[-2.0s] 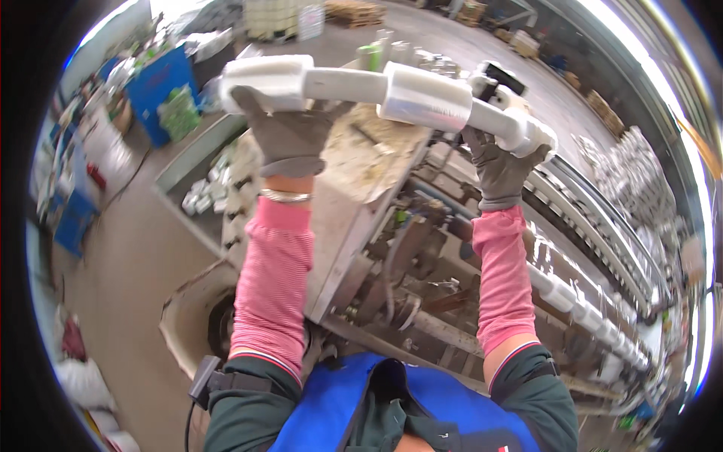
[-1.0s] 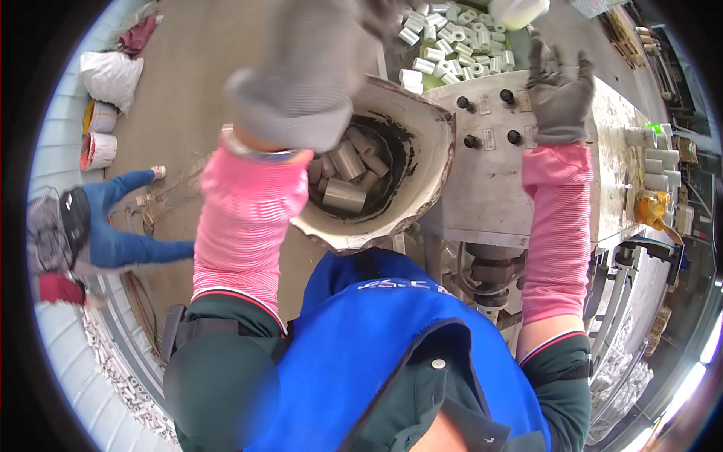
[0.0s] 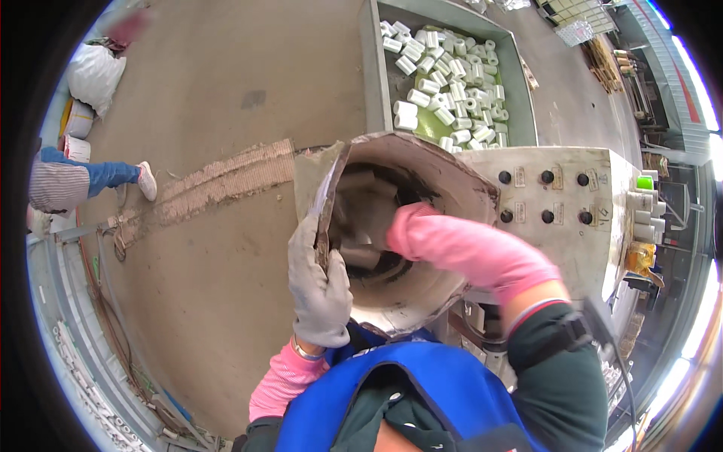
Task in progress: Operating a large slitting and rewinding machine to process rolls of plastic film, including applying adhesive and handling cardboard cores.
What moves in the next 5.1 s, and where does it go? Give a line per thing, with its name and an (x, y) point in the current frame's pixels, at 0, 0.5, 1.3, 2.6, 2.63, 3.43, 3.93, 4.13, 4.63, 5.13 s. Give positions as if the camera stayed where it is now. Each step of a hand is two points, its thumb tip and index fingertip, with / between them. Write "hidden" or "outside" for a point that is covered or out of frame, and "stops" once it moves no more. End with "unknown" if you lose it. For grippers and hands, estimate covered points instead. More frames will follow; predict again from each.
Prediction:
short cardboard core: hidden hidden (380, 216) (436, 259) (441, 252) (641, 188) stops
clear plastic film scrap: hidden hidden hidden (294, 361) (279, 361) (509, 378) (501, 384) hidden hidden hidden
left hand: (326, 253)/(310, 217) (324, 258)/(304, 224) (330, 245)/(311, 212) (281, 382)/(268, 357) (266, 381)/(258, 359) (498, 375)/(510, 366) (506, 386)/(511, 378) (537, 369)/(542, 363) (605, 361)/(603, 354) (636, 277)/(627, 273)
right hand: (367, 225)/(348, 205) (393, 230)/(391, 220) (407, 261)/(403, 255) (493, 347)/(485, 339) (500, 339)/(494, 331) (519, 376)/(522, 357) (496, 397)/(493, 393) (514, 400)/(514, 397) (598, 411)/(602, 412) (570, 417)/(574, 414)

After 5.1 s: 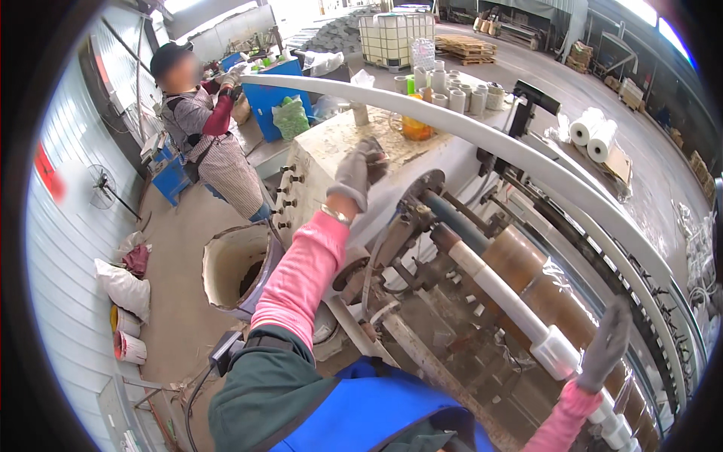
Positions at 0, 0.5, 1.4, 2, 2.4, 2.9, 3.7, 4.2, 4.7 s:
short cardboard core: (360, 113) (360, 113) (360, 113) (350, 77) (498, 119) hidden hidden (571, 120) (578, 124)
long shaft with white cores: hidden hidden (641, 252) (641, 252) (641, 252) (628, 245) (618, 211) (666, 219) (662, 209)
left hand: (368, 141)/(376, 149) (355, 112)/(373, 121) (542, 219)/(548, 218) (375, 94)/(369, 81) (497, 125)/(493, 112) (522, 227)/(522, 189) (281, 217)/(282, 215) (274, 189)/(274, 186) (273, 176)/(268, 170)
right hand: (611, 312)/(616, 302) (527, 338)/(524, 333) (540, 366)/(536, 361) (489, 330)/(484, 326) (492, 319)/(490, 314) (529, 175)/(534, 151) (558, 169)/(558, 146) (570, 131)/(575, 118) (594, 145)/(602, 132)

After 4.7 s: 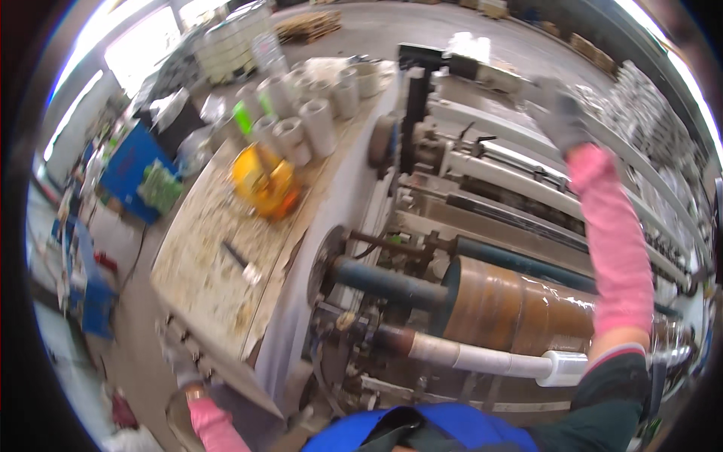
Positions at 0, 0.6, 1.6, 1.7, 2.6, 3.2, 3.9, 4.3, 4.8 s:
yellow glue cup: (265, 181) (265, 181) (526, 429) (529, 425) (519, 414) (514, 413) (505, 405) stops
wooden-handled glue brush: (263, 165) (263, 165) (528, 397) (536, 399) (548, 391) (552, 391) (551, 399) (549, 405) (585, 337)
long shaft with white cores: (616, 141) (616, 300) stops
left hand: (166, 332)/(157, 322) (236, 192)/(243, 190) outside outside (502, 440)/(498, 442) (498, 438)/(495, 440) (490, 430)/(487, 432) (486, 429)/(484, 432) (481, 426)/(480, 434)
right hand: (529, 103)/(534, 82) (579, 360)/(589, 345) outside/(572, 425) (561, 446)/(563, 437) (576, 402)/(569, 401) (570, 415)/(567, 409) (584, 406)/(572, 410) (584, 407)/(571, 415) (624, 356)/(612, 359)

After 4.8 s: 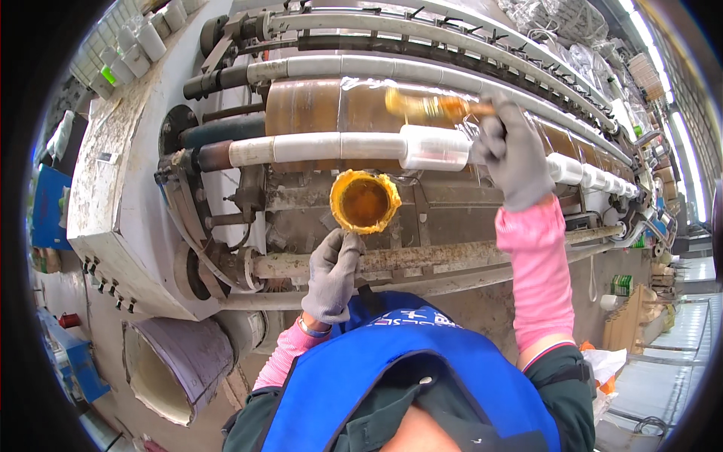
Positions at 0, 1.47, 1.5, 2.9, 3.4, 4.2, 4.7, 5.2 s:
yellow glue cup: (365, 201) (522, 239) (526, 237) (625, 218) (638, 217) (649, 206) (653, 195) (653, 188)
wooden-handled glue brush: (443, 107) (582, 109) (581, 113) (632, 158) (629, 155) (643, 163) (657, 173) (666, 199)
left hand: (354, 236)/(360, 249) (517, 264)/(519, 266) (521, 262)/(523, 265) (625, 229)/(623, 236) (639, 227)/(638, 234) (649, 213)/(647, 221) (653, 199)/(649, 206) (653, 189)/(650, 195)
right hand: (497, 101)/(482, 107) (586, 106)/(582, 107) (587, 110)/(583, 111) (635, 157)/(634, 155) (630, 157)/(630, 153) (646, 166)/(644, 162) (660, 178)/(658, 175) (666, 202)/(666, 200)

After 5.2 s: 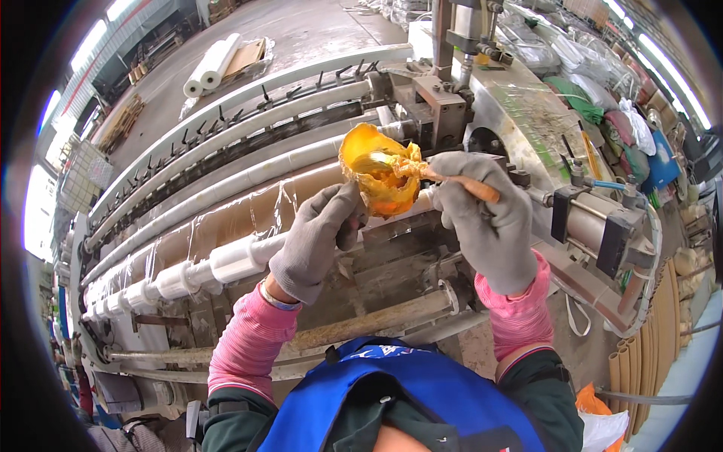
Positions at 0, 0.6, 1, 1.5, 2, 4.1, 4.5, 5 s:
yellow glue cup: (381, 171) (452, 118) (532, 101) (549, 112) stops
wooden-handled glue brush: (435, 173) (485, 140) (543, 120) (536, 139) hidden (548, 122) stops
left hand: (348, 185)/(361, 212) (424, 111)/(425, 138) (519, 91)/(518, 107) (542, 105)/(537, 121) (535, 147)/(520, 136) (365, 154)/(359, 140) (304, 117)/(289, 108) (277, 240)/(299, 249)
right hand: (449, 184)/(444, 174) (491, 165)/(524, 125) (531, 160)/(582, 144) (484, 225)/(498, 199) (483, 237)/(487, 217) (361, 127)/(369, 125) (367, 131)/(367, 130) (296, 236)/(271, 219)

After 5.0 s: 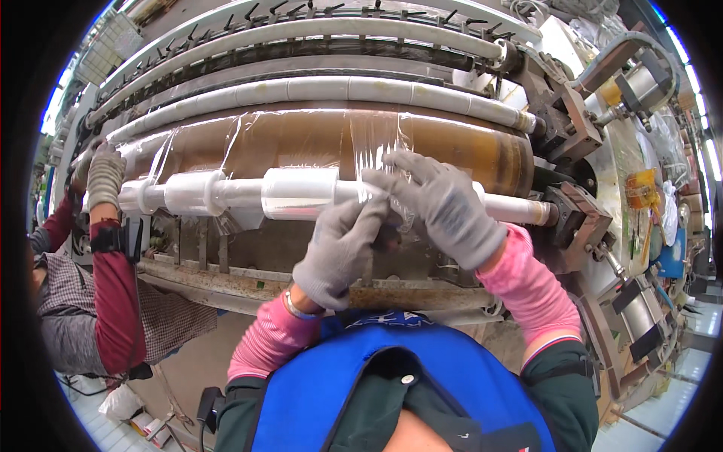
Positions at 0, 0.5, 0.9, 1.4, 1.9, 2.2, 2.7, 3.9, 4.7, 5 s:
thin dark knife: hidden hidden hidden hidden hidden hidden hidden hidden (459, 325) (241, 300)
left hand: (380, 199)/(397, 216) (397, 189)/(391, 175) (391, 120)/(408, 88) (368, 104)/(352, 76) (223, 212)/(245, 220) (246, 133)/(248, 122) (282, 106)/(269, 89) (358, 171)/(373, 140) (342, 354)/(352, 330) (198, 316)/(234, 304)
right hand: (397, 198)/(378, 167) (412, 92)/(417, 90) outside (382, 95)/(384, 95) (277, 198)/(242, 153) (245, 32)/(244, 26) (274, 90)/(276, 101) (600, 291)/(606, 286) (433, 360)/(435, 354) (236, 316)/(247, 310)

